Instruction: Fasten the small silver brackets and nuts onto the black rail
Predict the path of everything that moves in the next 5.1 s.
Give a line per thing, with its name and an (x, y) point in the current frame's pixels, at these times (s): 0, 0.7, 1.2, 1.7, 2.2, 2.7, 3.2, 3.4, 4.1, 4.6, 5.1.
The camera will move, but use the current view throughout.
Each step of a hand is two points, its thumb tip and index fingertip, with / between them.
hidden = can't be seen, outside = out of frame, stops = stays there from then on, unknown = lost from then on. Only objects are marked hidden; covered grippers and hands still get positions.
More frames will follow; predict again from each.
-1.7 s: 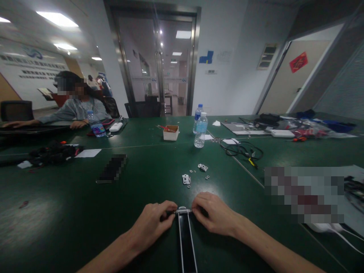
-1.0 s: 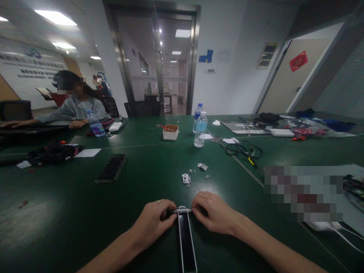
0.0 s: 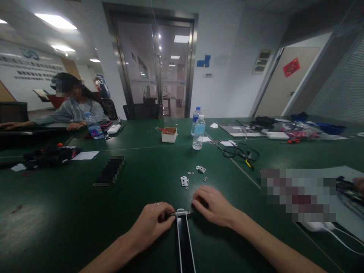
tiny silver washer: (193, 173) (192, 173) (192, 195) (191, 205) hidden hidden hidden hidden hidden hidden hidden
left hand: (174, 218)/(177, 217) (173, 217)/(175, 219) (171, 220)/(172, 217) (172, 216)/(173, 216) (181, 227)/(180, 231) (168, 215)/(172, 213) (170, 218)/(174, 216) (172, 218)/(176, 215) (173, 218)/(177, 214) stops
right hand: (194, 201)/(195, 205) (195, 174)/(194, 175) (194, 196)/(194, 198) (193, 207)/(192, 208) (185, 224)/(185, 226) (195, 216)/(194, 215) (193, 214)/(193, 216) (193, 215)/(193, 218) (193, 215)/(193, 218) (193, 215)/(194, 218) (195, 190)/(189, 183)

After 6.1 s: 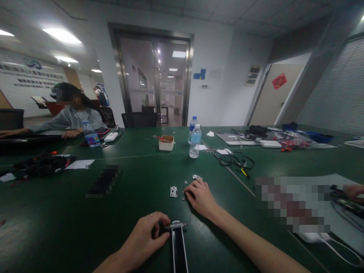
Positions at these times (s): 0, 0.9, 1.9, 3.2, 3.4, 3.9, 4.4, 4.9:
left hand: (168, 235)/(172, 228) (164, 231)/(167, 228) (167, 232)/(168, 235) (164, 230)/(167, 229) stops
right hand: (187, 192)/(185, 193) (186, 202)/(182, 204) (171, 228)/(172, 230) (186, 199)/(180, 195) stops

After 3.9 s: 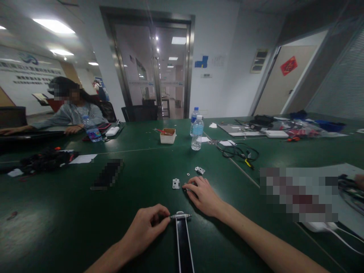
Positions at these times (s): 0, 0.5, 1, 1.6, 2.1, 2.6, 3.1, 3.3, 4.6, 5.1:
right hand: (188, 191)/(183, 188) (188, 191)/(183, 188) (188, 191)/(183, 186) (189, 191)/(184, 187) (189, 189)/(184, 185) (192, 188)/(189, 189) (192, 189)/(189, 189) (192, 189)/(189, 189) (193, 190)/(193, 192) (193, 190)/(192, 193)

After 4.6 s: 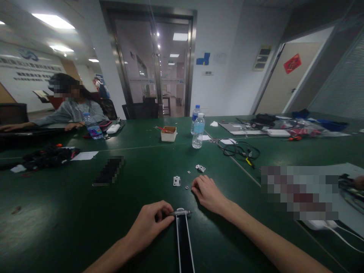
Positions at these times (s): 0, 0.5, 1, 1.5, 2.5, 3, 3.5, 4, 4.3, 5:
small silver nut: (192, 188) (192, 188) (191, 188) (186, 190) (173, 217) (168, 215) (171, 214) stops
left hand: (172, 218)/(175, 215) (174, 218)/(174, 214) (172, 217)/(173, 215) (170, 215)/(171, 212) (169, 221)/(173, 220) (166, 216)/(167, 215) (168, 217)/(170, 217) (168, 218)/(171, 217) stops
right hand: (193, 188)/(194, 190) (193, 187)/(193, 190) (193, 188)/(192, 191) (188, 192)/(186, 194) (174, 218)/(174, 218) (194, 211)/(195, 211) (192, 215)/(193, 215) stops

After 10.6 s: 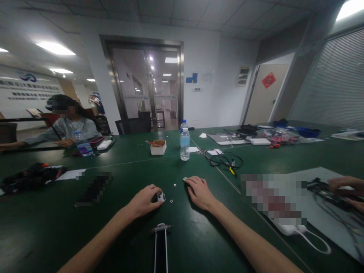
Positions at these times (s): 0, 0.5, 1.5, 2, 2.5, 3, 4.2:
silver bracket with holes: (162, 197) (139, 226) (148, 237) (148, 238) (151, 235) (156, 231) (155, 227)
silver bracket with holes: (186, 180) (188, 200) (178, 225) (173, 233) (174, 229) (178, 226) (180, 224)
small silver nut: (171, 201) (171, 201) (171, 201) (171, 201) (171, 201) (171, 201) (181, 201)
left hand: (162, 202)/(163, 195) (136, 232)/(142, 221) (143, 245)/(153, 230) (147, 235)/(152, 234) (148, 234)/(152, 236) (154, 230)/(157, 232) (162, 191)/(164, 194)
right hand: (189, 187)/(183, 183) (184, 197)/(180, 198) (175, 223)/(173, 226) (176, 231)/(170, 232) (179, 229)/(172, 226) (180, 227)/(174, 222) (184, 204)/(180, 206)

